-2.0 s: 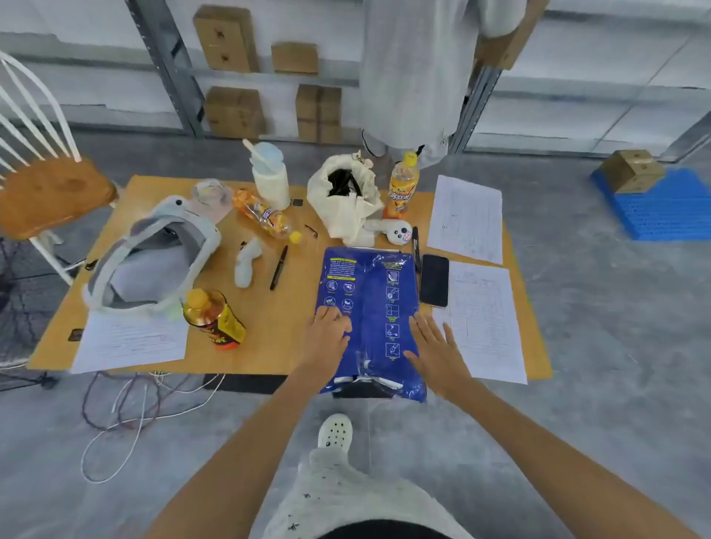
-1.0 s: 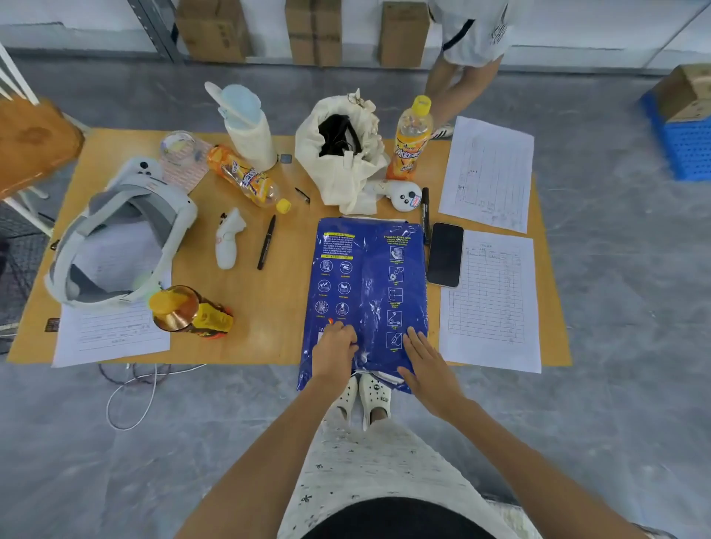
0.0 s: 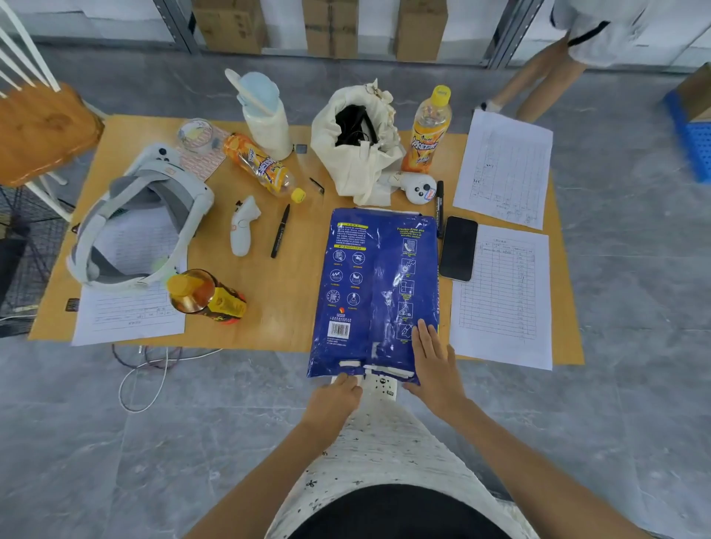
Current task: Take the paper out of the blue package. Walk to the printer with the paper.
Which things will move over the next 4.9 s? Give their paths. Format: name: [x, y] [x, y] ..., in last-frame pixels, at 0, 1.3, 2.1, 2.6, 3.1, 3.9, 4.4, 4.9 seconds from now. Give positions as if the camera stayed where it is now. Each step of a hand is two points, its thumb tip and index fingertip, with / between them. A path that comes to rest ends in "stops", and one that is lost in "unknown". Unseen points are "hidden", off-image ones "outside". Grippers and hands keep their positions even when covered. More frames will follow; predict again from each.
blue paper package: [378, 289] [381, 271] [382, 273] [380, 273] [380, 271] [300, 270] stops
stack of white paper: hidden [377, 325] [377, 321] [377, 323] [377, 319] [392, 248] [230, 53] outside
left hand: [334, 415]/[348, 403] [311, 328]/[305, 326] [329, 364]/[325, 333] [321, 360]/[328, 344] [322, 348]/[321, 347] [325, 169]/[333, 172] outside unknown
right hand: [402, 390]/[416, 337] [415, 342]/[413, 340] [421, 378]/[406, 355] [415, 349]/[395, 335] [422, 353]/[412, 346] [476, 186]/[476, 164] [291, 52]/[281, 20] [13, 70]/[1, 49]

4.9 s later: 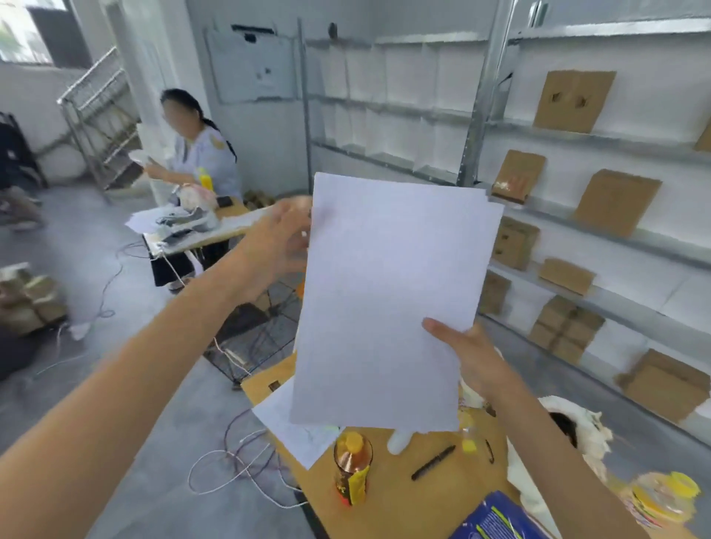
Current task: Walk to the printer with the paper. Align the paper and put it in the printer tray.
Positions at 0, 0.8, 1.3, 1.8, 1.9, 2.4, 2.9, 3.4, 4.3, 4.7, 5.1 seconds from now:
stack of white paper: [391, 302] outside outside hidden hidden hidden hidden hidden hidden hidden hidden
left hand: [325, 208]/[331, 214] outside unknown
right hand: [420, 322]/[419, 310] outside outside unknown

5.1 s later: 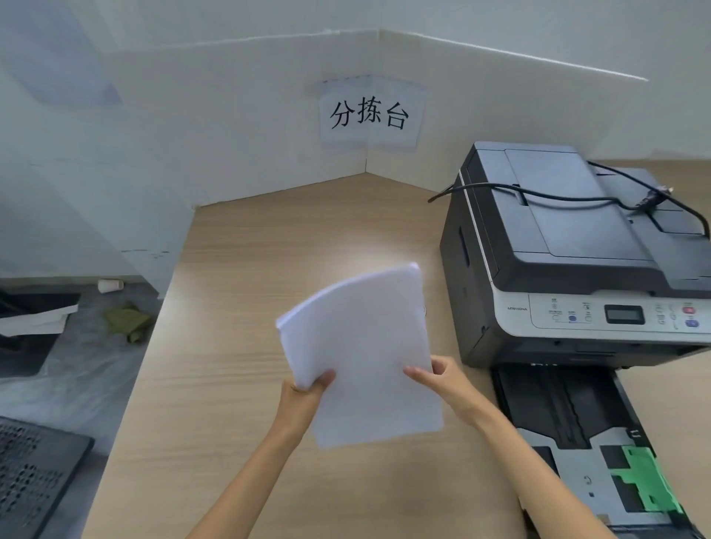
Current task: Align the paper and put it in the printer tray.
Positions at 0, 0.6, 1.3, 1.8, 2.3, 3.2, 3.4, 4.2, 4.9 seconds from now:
stack of white paper: [367, 356] [357, 336] [371, 342] [375, 376] [375, 381] [372, 393] [367, 397] [414, 429] outside
left hand: [334, 373]/[332, 372] [280, 353]/[293, 328] [299, 359]/[304, 364] [326, 384]/[312, 373] [319, 400]/[317, 390] [312, 399]/[309, 406] [307, 392]/[302, 389] [356, 438]/[364, 415] outside
right hand: [405, 367]/[398, 367] [436, 333]/[424, 329] [433, 348]/[429, 334] [438, 363]/[429, 358] [450, 358]/[437, 355] [430, 393]/[421, 380] [437, 389]/[427, 373] [479, 488]/[476, 470] outside

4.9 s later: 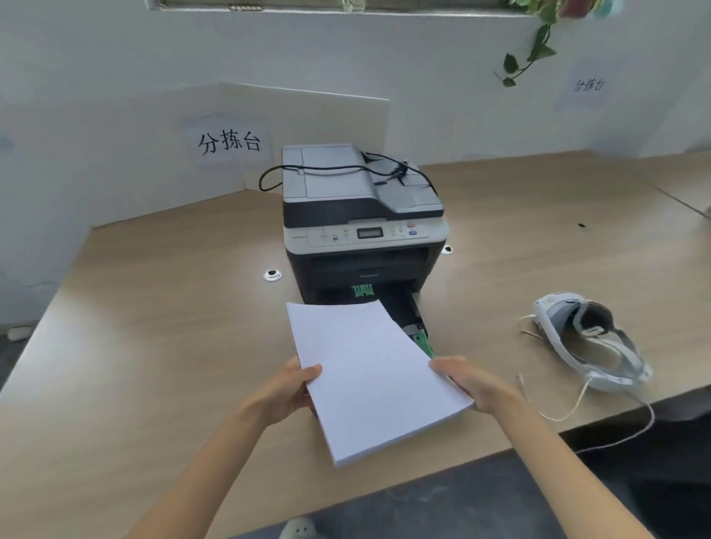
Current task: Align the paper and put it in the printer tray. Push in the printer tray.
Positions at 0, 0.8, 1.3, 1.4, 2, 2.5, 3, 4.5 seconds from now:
stack of white paper: [372, 374] [389, 326] [386, 318] [385, 317] [381, 316] stops
black printer paper tray: [402, 328] [402, 328] [402, 328] [402, 328] [402, 328] [383, 346] [383, 347] [381, 335]
left hand: [324, 365]/[334, 356] [343, 329]/[349, 335] [344, 325]/[350, 324] [343, 324]/[351, 319] [344, 334]/[342, 325] [328, 366]/[335, 354] [329, 379]/[337, 358] [308, 375]/[311, 389]
right hand: [428, 361]/[419, 374] [431, 344]/[421, 342] [424, 332]/[416, 332] [422, 332]/[414, 331] [406, 329]/[406, 326] [447, 358]/[435, 343] [442, 363]/[433, 347] [459, 356]/[458, 363]

